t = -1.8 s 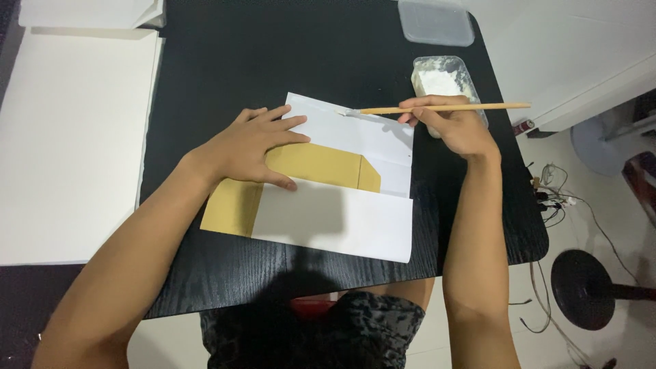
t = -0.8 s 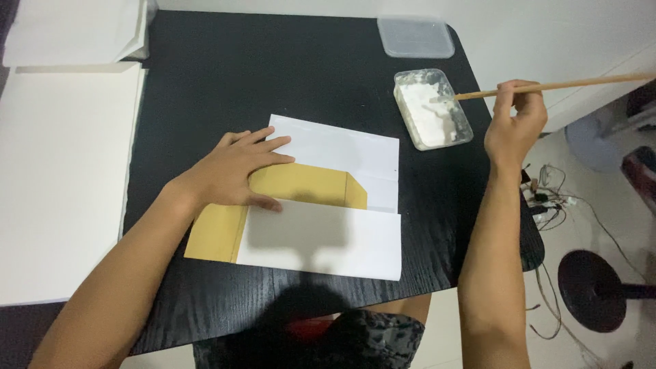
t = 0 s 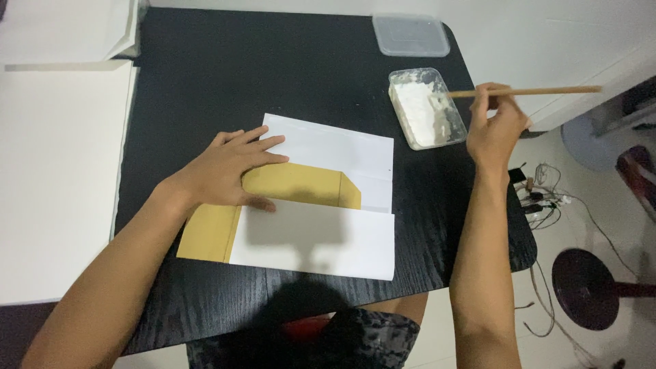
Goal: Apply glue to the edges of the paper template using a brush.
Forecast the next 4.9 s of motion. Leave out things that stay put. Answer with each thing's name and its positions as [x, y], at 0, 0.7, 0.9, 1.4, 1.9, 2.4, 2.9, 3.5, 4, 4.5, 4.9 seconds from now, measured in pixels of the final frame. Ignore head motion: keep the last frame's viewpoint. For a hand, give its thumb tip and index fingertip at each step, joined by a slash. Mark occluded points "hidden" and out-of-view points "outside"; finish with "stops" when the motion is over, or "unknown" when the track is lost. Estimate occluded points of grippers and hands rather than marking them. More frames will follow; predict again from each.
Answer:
long wooden glue brush: [517, 91] [508, 92] [536, 94] [441, 106] [434, 108] [433, 109] [436, 107] [441, 108] [442, 115] [449, 121] [452, 124]
right hand: [485, 85]/[475, 91] [476, 91]/[466, 95] [500, 82]/[487, 87] [408, 107]/[393, 112] [404, 111]/[387, 115] [402, 111]/[388, 115] [402, 111]/[389, 115] [406, 114]/[394, 115] [403, 122]/[397, 120] [408, 132]/[399, 126] [415, 126]/[405, 123]

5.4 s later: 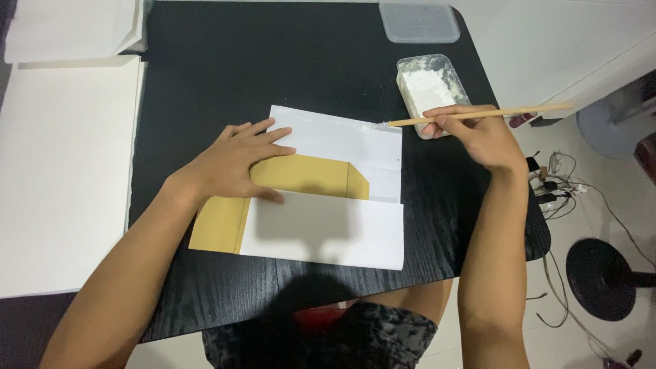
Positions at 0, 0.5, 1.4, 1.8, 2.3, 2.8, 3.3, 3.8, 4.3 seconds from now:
long wooden glue brush: [472, 115] [483, 118] [493, 128] [496, 131] [501, 135] [536, 106] [568, 94] [531, 92] [540, 86]
right hand: [436, 122]/[425, 114] [442, 126]/[431, 118] [462, 121]/[442, 129] [460, 125]/[449, 130] [463, 136]/[454, 133] [484, 114]/[480, 113] [527, 83]/[523, 83] [494, 90]/[489, 84] [499, 76]/[489, 77]

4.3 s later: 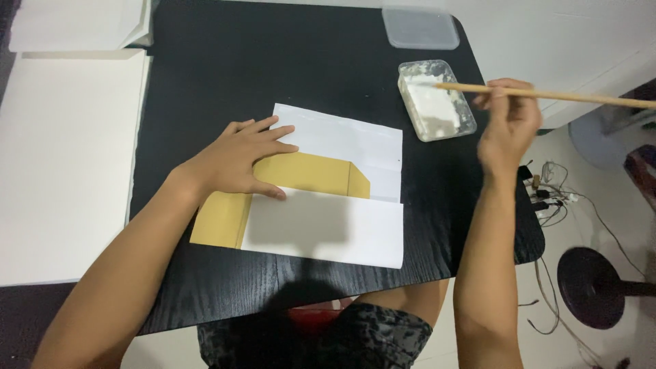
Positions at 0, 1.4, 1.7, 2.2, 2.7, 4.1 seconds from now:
long wooden glue brush: [537, 94] [470, 97] [434, 88] [364, 71] [459, 55] [384, 89]
right hand: [498, 84]/[488, 85] [436, 99]/[429, 99] [399, 91]/[390, 94] [334, 79]/[327, 90] [414, 60]/[407, 74] [355, 92]/[344, 93]

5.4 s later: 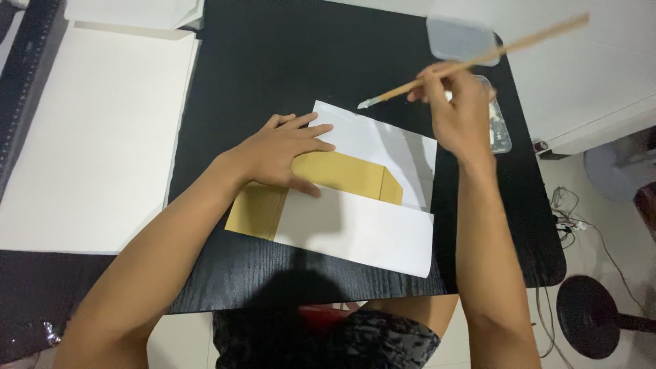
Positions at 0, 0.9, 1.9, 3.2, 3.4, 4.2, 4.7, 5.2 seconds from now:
long wooden glue brush: [473, 62] [356, 49] [367, 56] [373, 49] [384, 58] [361, 58] [369, 58] [360, 55]
right hand: [427, 70]/[417, 82] [335, 63]/[332, 76] [358, 60]/[357, 76] [363, 45]/[356, 56] [377, 45]/[382, 60] [351, 58]/[363, 84] [358, 53]/[369, 83] [337, 60]/[338, 91]

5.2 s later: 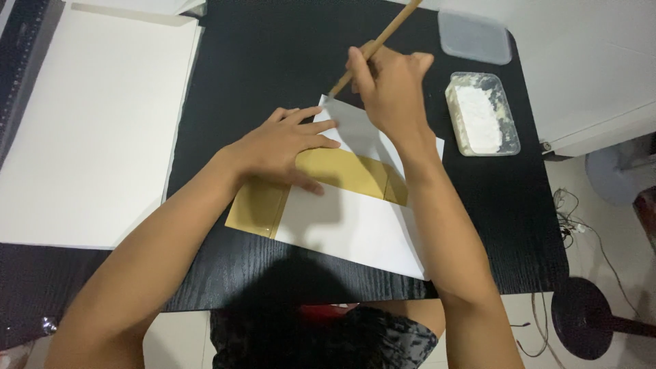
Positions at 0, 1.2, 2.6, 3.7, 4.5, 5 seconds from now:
long wooden glue brush: [375, 46] [404, 40] [368, 48] [409, 56] [414, 54] [423, 58]
right hand: [352, 51]/[351, 83] [395, 26]/[383, 51] [338, 56]/[341, 87] [388, 59]/[404, 89] [383, 55]/[379, 90] [412, 44]/[399, 70]

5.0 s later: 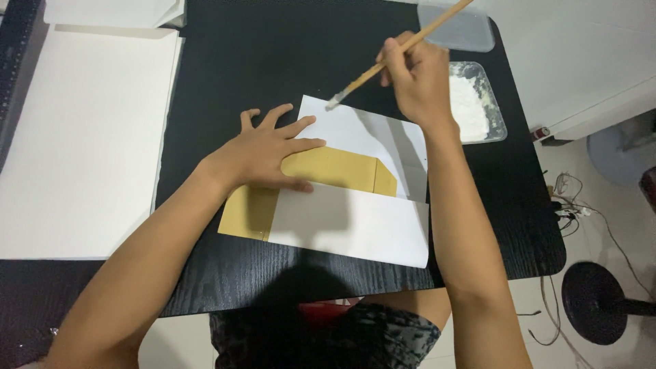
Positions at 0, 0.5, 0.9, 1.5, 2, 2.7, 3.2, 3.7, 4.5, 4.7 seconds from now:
long wooden glue brush: [401, 52] [417, 51] [404, 47] [467, 57] [444, 88] [436, 91] [421, 95] [444, 88] [329, 36] [355, 36]
right hand: [388, 39]/[378, 66] [404, 51]/[408, 80] [375, 53]/[372, 77] [414, 60]/[407, 73] [402, 87]/[394, 99] [395, 91]/[389, 103] [388, 97]/[385, 94] [409, 89]/[404, 91] [321, 66]/[323, 90] [327, 55]/[329, 67]

